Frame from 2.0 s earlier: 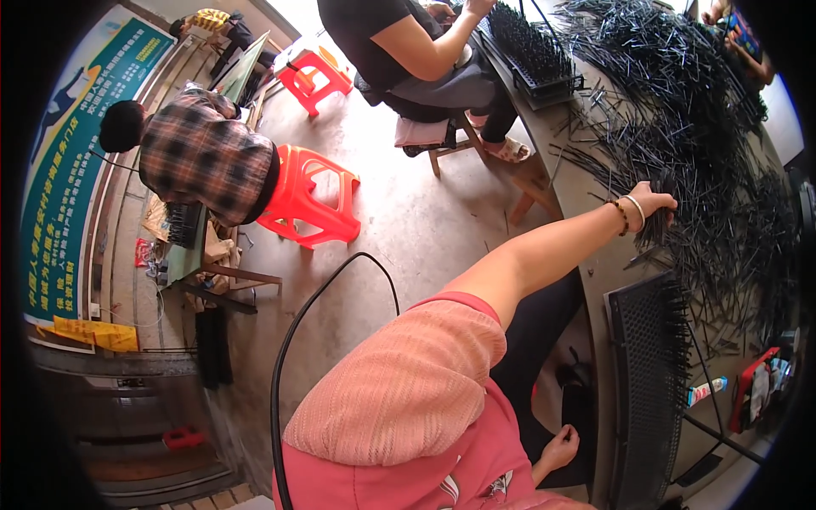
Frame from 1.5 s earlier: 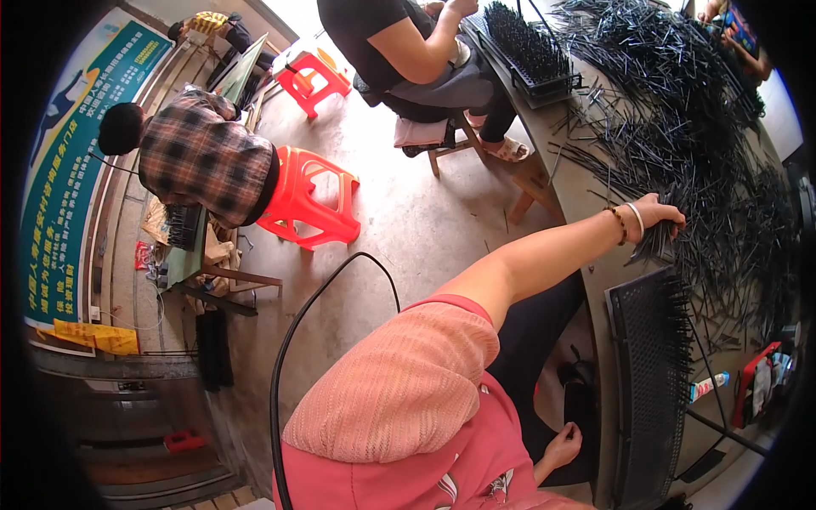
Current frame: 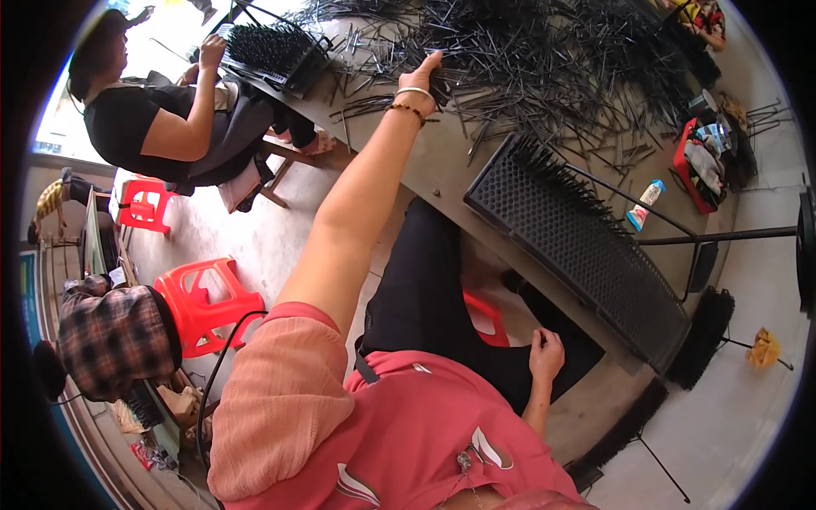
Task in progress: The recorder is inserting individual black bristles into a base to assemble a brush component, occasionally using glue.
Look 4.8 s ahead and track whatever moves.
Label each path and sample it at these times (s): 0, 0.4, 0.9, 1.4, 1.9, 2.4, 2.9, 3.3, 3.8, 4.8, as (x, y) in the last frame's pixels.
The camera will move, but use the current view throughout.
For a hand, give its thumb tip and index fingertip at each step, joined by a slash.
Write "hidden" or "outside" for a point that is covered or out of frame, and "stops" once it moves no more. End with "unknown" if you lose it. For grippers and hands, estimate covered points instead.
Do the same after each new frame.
bundle of black bristles: (436, 87) (478, 122) (548, 306) (541, 319) (522, 311) (519, 290) (518, 289) (515, 279) (517, 288) (505, 278)
single black bristle: hidden hidden hidden hidden (587, 265) (585, 188) (574, 186) hidden hidden hidden
left hand: (436, 51)/(437, 64) (495, 113)/(498, 112) (569, 327)/(568, 317) (557, 329)/(560, 327) (542, 318)/(552, 306) (541, 280)/(545, 279) (538, 286)/(541, 286) (536, 271)/(538, 268) (533, 275)/(540, 276) (527, 269)/(527, 266)
right hand: (539, 332)/(542, 329) (538, 323)/(539, 317) (597, 308)/(592, 248) (602, 272)/(573, 265) (626, 258)/(604, 247) (599, 179)/(592, 171) (582, 178)/(583, 169) (610, 224)/(595, 211) (511, 329)/(532, 299) (582, 239)/(578, 232)

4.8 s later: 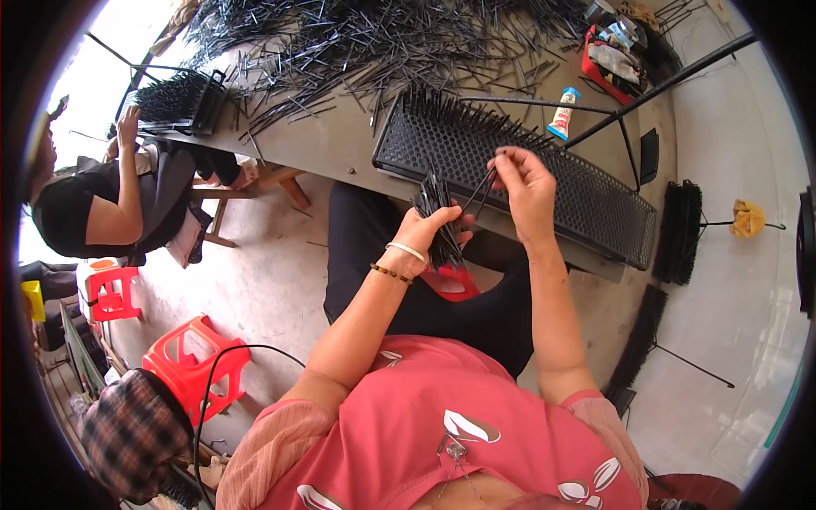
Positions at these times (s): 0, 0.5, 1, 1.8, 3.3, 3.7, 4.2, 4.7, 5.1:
bundle of black bristles: (440, 223) (443, 222) (446, 225) (451, 229) (451, 230) (453, 231) (453, 230) (450, 226) (461, 228)
single black bristle: (481, 190) (488, 111) (492, 113) (500, 117) (481, 111) hidden hidden hidden hidden
right hand: (500, 158)/(495, 154) (497, 102)/(498, 97) (498, 108)/(503, 102) (512, 110)/(513, 108) (491, 107)/(497, 95) (484, 111)/(485, 97) (492, 113)/(490, 100) (495, 129)/(494, 119) (489, 170)/(482, 174)

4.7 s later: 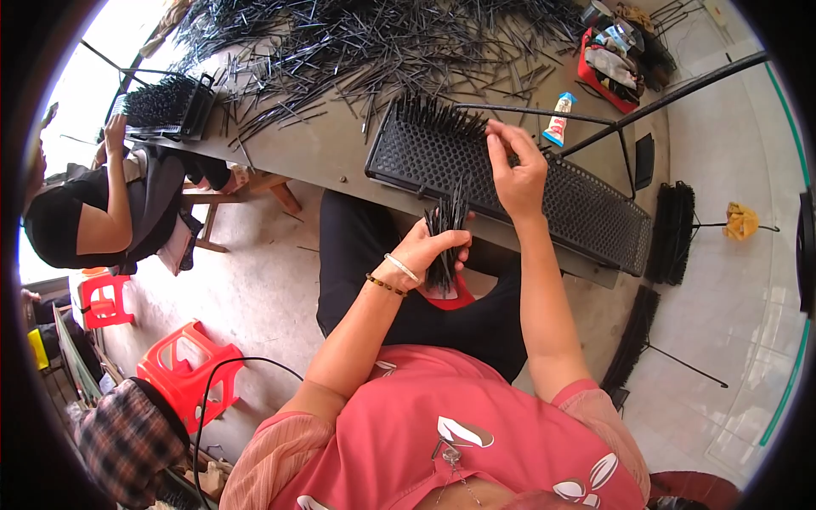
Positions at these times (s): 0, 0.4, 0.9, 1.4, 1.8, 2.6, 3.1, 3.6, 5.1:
left hand: (467, 233)/(472, 221) (474, 237)/(484, 223) (473, 237)/(485, 226) (464, 220)/(474, 217) (468, 221)/(474, 216) (469, 230)/(473, 222) (471, 233)/(475, 222) (464, 226)/(470, 222) (469, 213)/(463, 206)
right hand: (491, 138)/(490, 128) (484, 181)/(477, 184) (553, 163)/(547, 159) (482, 254)/(483, 240) (497, 194)/(492, 194) (503, 115)/(513, 106) (502, 116)/(512, 108) (491, 133)/(494, 124) (493, 248)/(487, 237)

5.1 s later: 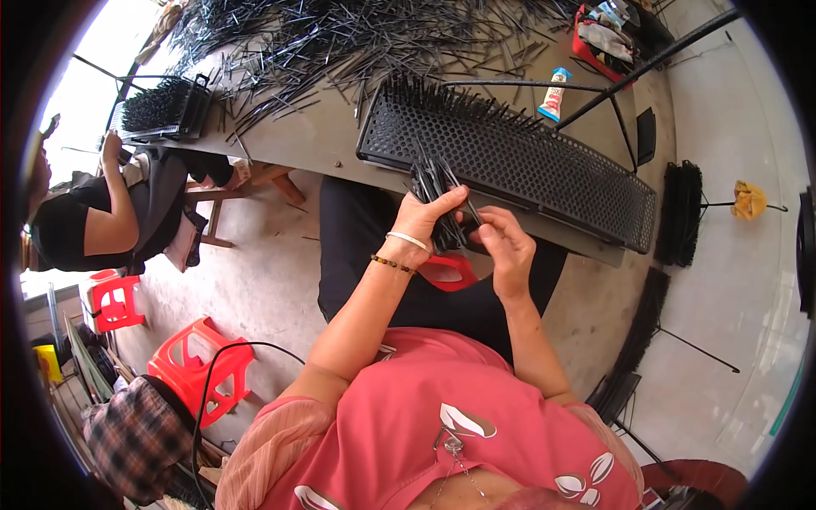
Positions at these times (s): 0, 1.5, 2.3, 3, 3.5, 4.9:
bundle of black bristles: (440, 204) (453, 209) (444, 197) (467, 211) (460, 213) (460, 202)
left hand: (461, 189)/(455, 183) (478, 206)/(476, 203) (465, 190)/(461, 178) (487, 207)/(493, 202) (476, 206)/(482, 210) (480, 205)/(482, 201)
right hand: (488, 224)/(481, 212) (504, 104)/(509, 92) (486, 163)/(482, 158) (530, 103)/(543, 87) (514, 99)/(523, 86) (487, 166)/(482, 173)

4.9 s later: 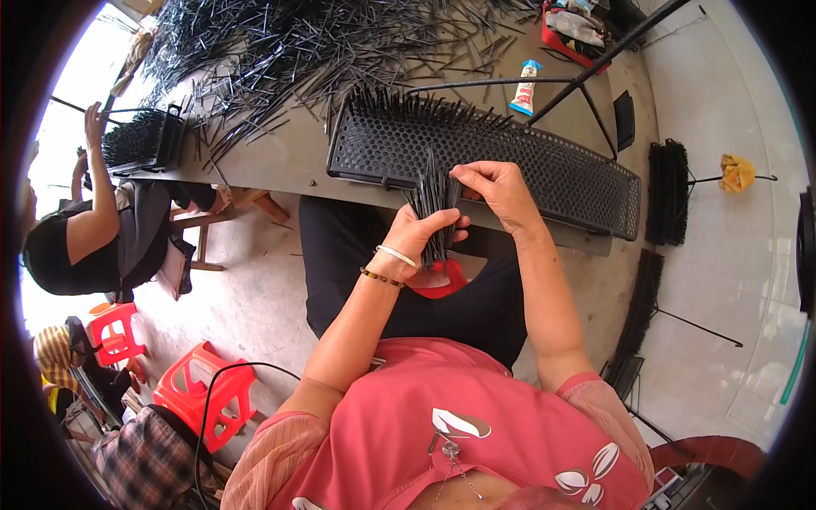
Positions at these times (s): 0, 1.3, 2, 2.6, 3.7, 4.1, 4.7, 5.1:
single black bristle: hidden hidden (468, 196) (470, 198) (467, 207) (501, 113) (491, 111) hidden
left hand: (454, 211)/(457, 207) (462, 224)/(464, 213) (459, 221)/(460, 212) (451, 215)/(454, 212) (456, 229)/(461, 224) (455, 216)/(459, 213) stops
right hand: (458, 171)/(454, 178) (463, 195)/(462, 191) (481, 171)/(476, 170) (490, 171)/(486, 165) (474, 182)/(468, 185) (506, 107)/(508, 98) (493, 105)/(499, 95) (486, 110)/(491, 92)

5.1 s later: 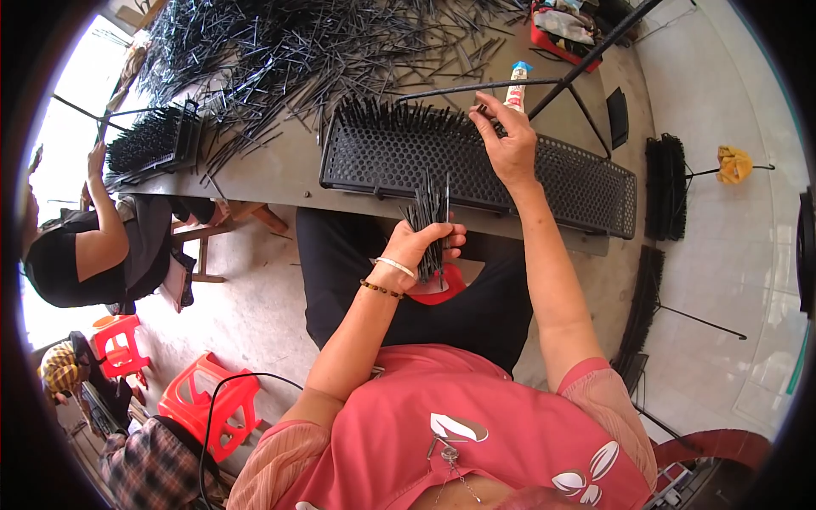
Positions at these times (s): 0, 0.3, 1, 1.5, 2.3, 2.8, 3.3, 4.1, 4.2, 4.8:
single black bristle: hidden hidden (456, 197) (501, 120) (492, 120) hidden hidden hidden hidden hidden
single black bristle: hidden hidden hidden hidden hidden (455, 199) (507, 120) (495, 123) (491, 124) hidden
left hand: (449, 225)/(451, 221) (449, 226)/(451, 221) (456, 225)/(461, 224) (460, 220)/(464, 215) (458, 223)/(460, 221) (455, 218)/(456, 216) (460, 219)/(462, 214) (455, 217)/(460, 217) (456, 218)/(459, 218) (435, 197)/(443, 198)
right hand: (477, 115)/(481, 97) (475, 117)/(476, 98) (463, 172)/(460, 169) (509, 113)/(514, 100) (495, 111)/(500, 106) (461, 181)/(462, 181) (520, 113)/(523, 109) (499, 115)/(508, 112) (494, 119)/(504, 112) (470, 241)/(459, 220)

